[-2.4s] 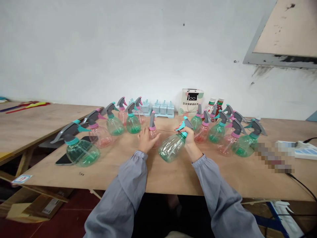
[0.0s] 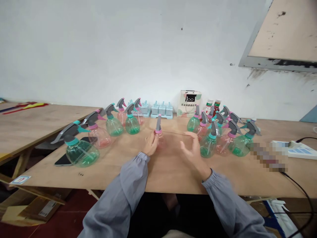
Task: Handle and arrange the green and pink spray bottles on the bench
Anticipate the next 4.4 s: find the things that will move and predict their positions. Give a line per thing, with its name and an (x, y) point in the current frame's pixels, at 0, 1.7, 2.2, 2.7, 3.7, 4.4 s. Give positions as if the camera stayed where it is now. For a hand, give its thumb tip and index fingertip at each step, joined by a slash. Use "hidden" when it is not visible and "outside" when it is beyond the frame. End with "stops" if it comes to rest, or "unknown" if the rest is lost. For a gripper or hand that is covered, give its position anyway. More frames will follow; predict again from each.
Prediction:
pink spray bottle: (158, 138) hidden hidden (160, 137) (176, 132) (181, 121)
green spray bottle: (132, 122) (142, 132) (142, 131) (142, 131) stops
left hand: (157, 135)/(159, 131) (147, 130)/(138, 123) (147, 131)/(139, 123) (148, 131)/(139, 123) (149, 131)/(142, 123) (150, 131)/(142, 123)

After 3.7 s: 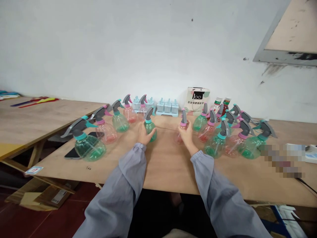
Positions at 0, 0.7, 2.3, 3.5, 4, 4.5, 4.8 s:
pink spray bottle: (183, 131) (188, 120) (188, 116) stops
green spray bottle: (150, 128) (151, 128) (177, 141) (177, 139) (176, 140) (175, 139) (177, 141)
pink spray bottle: (143, 110) (143, 110) (145, 115) (145, 137) stops
left hand: (155, 128)/(147, 120) (155, 128)/(148, 120) (149, 113)/(145, 107) (149, 134)/(146, 130) stops
right hand: (178, 124)/(185, 118) (180, 123)/(193, 120) (176, 128)/(175, 123) (180, 121)/(176, 118) (177, 121)/(173, 119) stops

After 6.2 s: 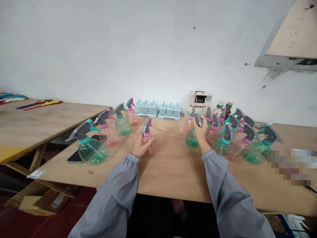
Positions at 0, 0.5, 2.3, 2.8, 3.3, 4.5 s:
pink spray bottle: (148, 141) (148, 142) (174, 150) (173, 151) (171, 156) (200, 153)
green spray bottle: (91, 148) (91, 148) (152, 134) stops
left hand: (152, 138)/(149, 134) (153, 138)/(150, 134) (157, 133)/(150, 127) stops
right hand: (194, 119)/(197, 116) (195, 121)/(206, 118) (179, 133)/(177, 129) (179, 134)/(177, 133) (176, 136)/(174, 135) (199, 134)/(200, 129)

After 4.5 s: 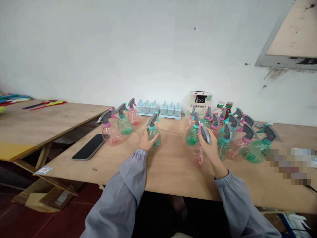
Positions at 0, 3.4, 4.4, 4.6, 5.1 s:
green spray bottle: (154, 134) hidden (170, 127) (173, 124) (177, 121)
pink spray bottle: (111, 132) (141, 136) stops
left hand: (157, 134)/(151, 127) (145, 134)/(139, 129) stops

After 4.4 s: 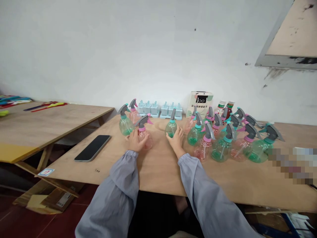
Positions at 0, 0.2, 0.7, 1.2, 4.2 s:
green spray bottle: (172, 128) (175, 124) (178, 121) (175, 115) (175, 115)
pink spray bottle: (144, 136) (144, 136) (144, 136) (164, 138) hidden
green spray bottle: (126, 124) (126, 124) (126, 124) (126, 124) (146, 135)
left hand: (147, 135)/(141, 129) (147, 135)/(141, 129) (148, 135)/(143, 129) (169, 147)/(162, 133) (151, 137)/(141, 128)
right hand: (168, 133)/(177, 125) (171, 130)/(180, 122) (174, 126)/(184, 121) (155, 130)/(161, 115) unknown

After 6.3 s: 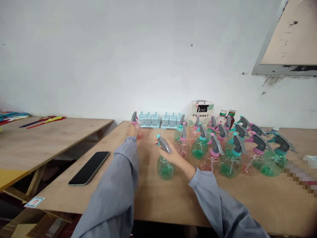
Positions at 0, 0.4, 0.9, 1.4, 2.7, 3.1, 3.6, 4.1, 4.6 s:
green spray bottle: (166, 163) (165, 167) (168, 162) (169, 163) (179, 175) (187, 172) stops
pink spray bottle: (139, 142) (141, 146) (141, 154) (141, 154) (141, 155) (142, 155) (145, 154) (148, 160) (150, 161)
right hand: (159, 150)/(155, 143) (162, 145)/(159, 143) (171, 141)/(169, 138) (174, 141)/(172, 137) (178, 151)/(175, 147) (181, 153)/(182, 147) (183, 156)/(187, 145) (182, 156)/(184, 145) (182, 155)/(184, 145)

